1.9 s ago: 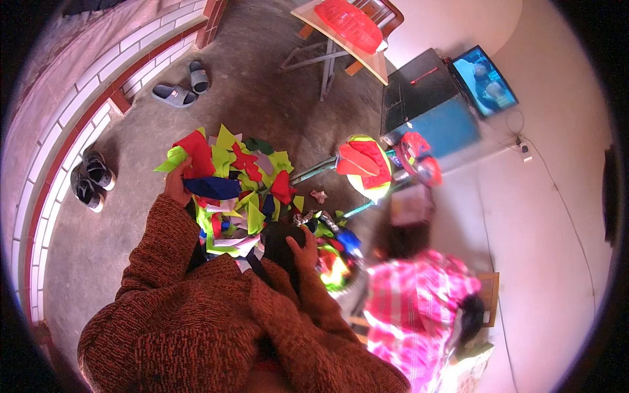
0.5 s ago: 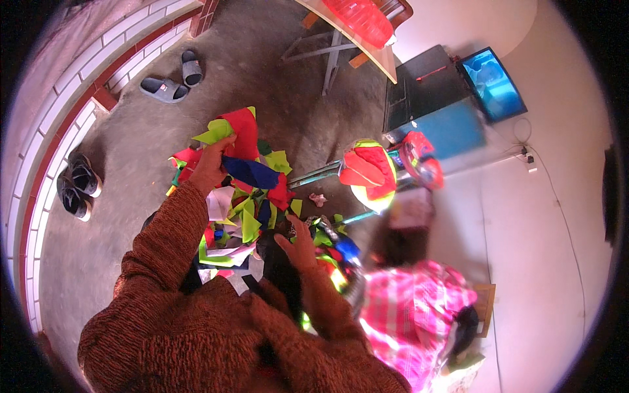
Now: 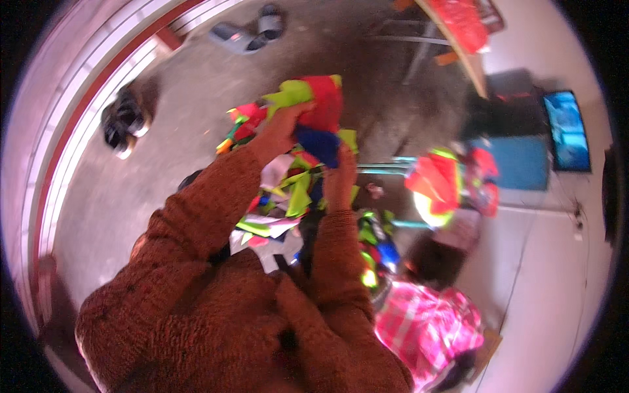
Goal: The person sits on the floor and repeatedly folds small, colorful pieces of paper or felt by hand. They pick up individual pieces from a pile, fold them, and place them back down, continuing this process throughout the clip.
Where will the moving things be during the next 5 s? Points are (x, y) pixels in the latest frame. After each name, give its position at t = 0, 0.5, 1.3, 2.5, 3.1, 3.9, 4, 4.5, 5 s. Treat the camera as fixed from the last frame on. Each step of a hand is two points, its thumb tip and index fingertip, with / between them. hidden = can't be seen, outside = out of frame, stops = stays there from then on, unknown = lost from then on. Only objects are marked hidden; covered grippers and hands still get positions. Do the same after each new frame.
bunch of lime green and red fabric scraps: (313, 106) (316, 106) (329, 136) (328, 129) (335, 135) (339, 141) (341, 141) (326, 137) (325, 134)
dark blue fabric piece: (318, 144) (322, 148) (311, 180) (307, 157) (302, 175) (297, 171) (299, 169) (303, 163) (305, 160)
left hand: (316, 108)/(325, 107) (314, 110)/(319, 110) (332, 142)/(335, 139) (317, 109)/(320, 107) (328, 135)/(325, 123) (326, 127)/(326, 121) (326, 124)/(328, 120) (301, 103)/(313, 110) (309, 111)/(318, 119)
right hand: (334, 150)/(336, 139) (364, 143)/(360, 133) (347, 139)/(349, 132) (383, 148)/(370, 144) (351, 139)/(343, 139) (367, 150)/(364, 139) (354, 153)/(366, 146) (381, 151)/(375, 148) (348, 139)/(351, 134)

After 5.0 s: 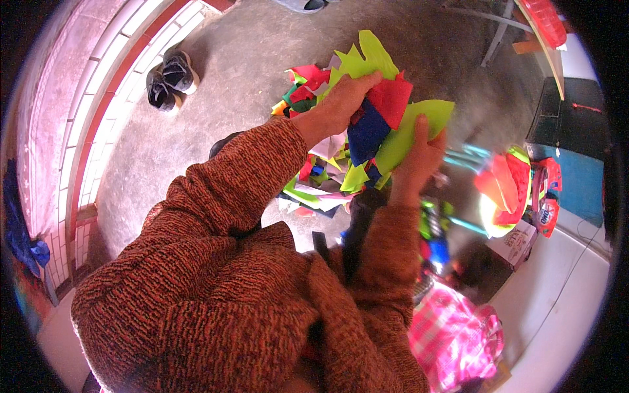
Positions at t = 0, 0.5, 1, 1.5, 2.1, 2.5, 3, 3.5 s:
dark blue fabric piece: (368, 133) (376, 137) (371, 137) (365, 135) (369, 130) (313, 111) stops
left hand: (376, 77)/(386, 88) (385, 103)/(392, 93) (394, 91)/(397, 82) (392, 92)/(392, 80) (383, 79)/(384, 71) (378, 71)/(382, 68) (377, 88)/(373, 65) (388, 107)/(389, 87)
right hand: (420, 118)/(425, 112) (407, 115)/(418, 110) (409, 115)/(407, 107) (387, 116)/(403, 100) (411, 127)/(428, 114) (426, 131)/(440, 119) (429, 121)/(433, 115) (393, 118)/(405, 107)

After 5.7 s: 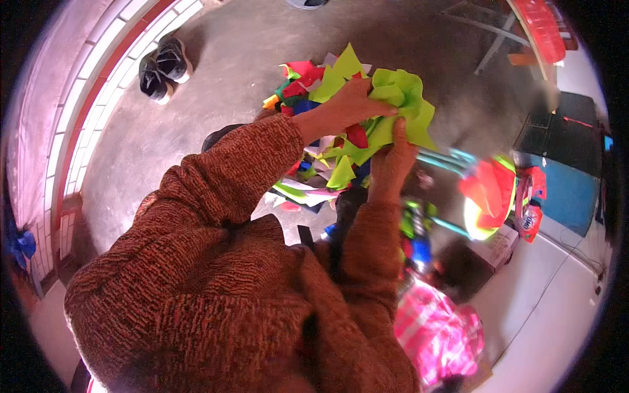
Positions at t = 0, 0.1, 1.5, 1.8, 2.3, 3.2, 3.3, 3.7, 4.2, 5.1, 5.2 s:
bunch of lime green and red fabric scraps: (395, 110) (392, 110) (398, 131) (390, 140) (392, 141) (370, 127) (372, 129) (380, 131) (381, 131) stops
left hand: (390, 112)/(388, 100) (391, 108)/(391, 98) (385, 93)/(385, 68) (393, 126)/(398, 108) (397, 135)/(404, 110) (385, 82)/(379, 90) (388, 87)/(381, 91) (390, 103)/(385, 97) (383, 76)/(381, 87) (387, 91)/(384, 91) (386, 84)/(382, 88)
right hand: (388, 118)/(398, 106) (401, 118)/(404, 106) (431, 136)/(416, 118) (421, 130)/(407, 113) (419, 128)/(404, 114) (391, 128)/(386, 114) (387, 127)/(387, 113) (404, 129)/(392, 116) (417, 133)/(395, 120) (424, 138)/(406, 119) (424, 138)/(406, 119)

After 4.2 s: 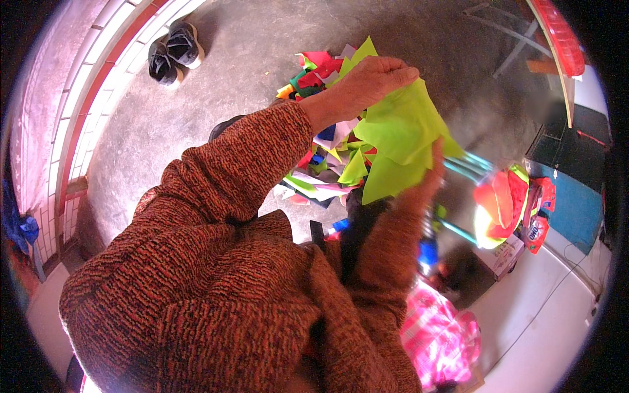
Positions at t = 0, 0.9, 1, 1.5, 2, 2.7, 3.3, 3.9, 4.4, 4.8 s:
bunch of lime green and red fabric scraps: (405, 134) (409, 134) (409, 134) (410, 131) (402, 130) (394, 116) (396, 127) (391, 126) (378, 122) (376, 137)
left hand: (415, 77)/(410, 88) (418, 93)/(412, 92) (417, 86)/(411, 89) (410, 70)/(413, 76) (394, 53)/(401, 65) (381, 74)/(395, 57) (416, 86)/(414, 80) (414, 92)/(415, 78) (405, 70)/(402, 70) (405, 68)/(402, 74)
right hand: (442, 141)/(420, 123) (448, 147)/(431, 124) (448, 147)/(431, 124) (444, 144)/(428, 125) (432, 146)/(430, 129) (393, 131)/(406, 115) (408, 135)/(409, 118) (396, 131)/(401, 117) (381, 135)/(385, 119) (387, 146)/(392, 128)

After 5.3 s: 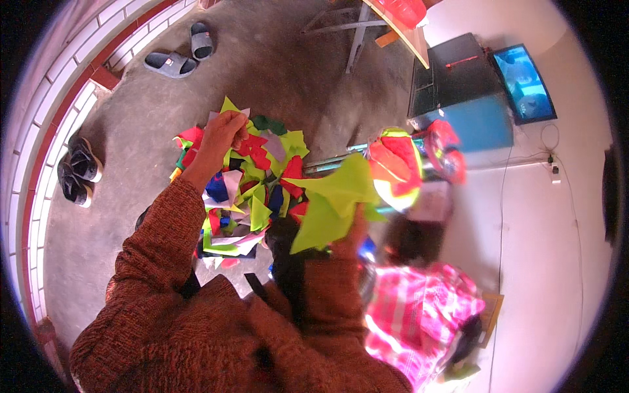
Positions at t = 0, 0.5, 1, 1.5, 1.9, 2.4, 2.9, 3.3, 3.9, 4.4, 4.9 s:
bunch of lime green and red fabric scraps: (334, 198) (408, 266) (340, 253) stops
right hand: (357, 201)/(351, 187) (426, 266)/(419, 260) (363, 272)/(363, 268) (299, 261)/(313, 250) (301, 259)/(314, 250) (303, 258)/(315, 250) stops

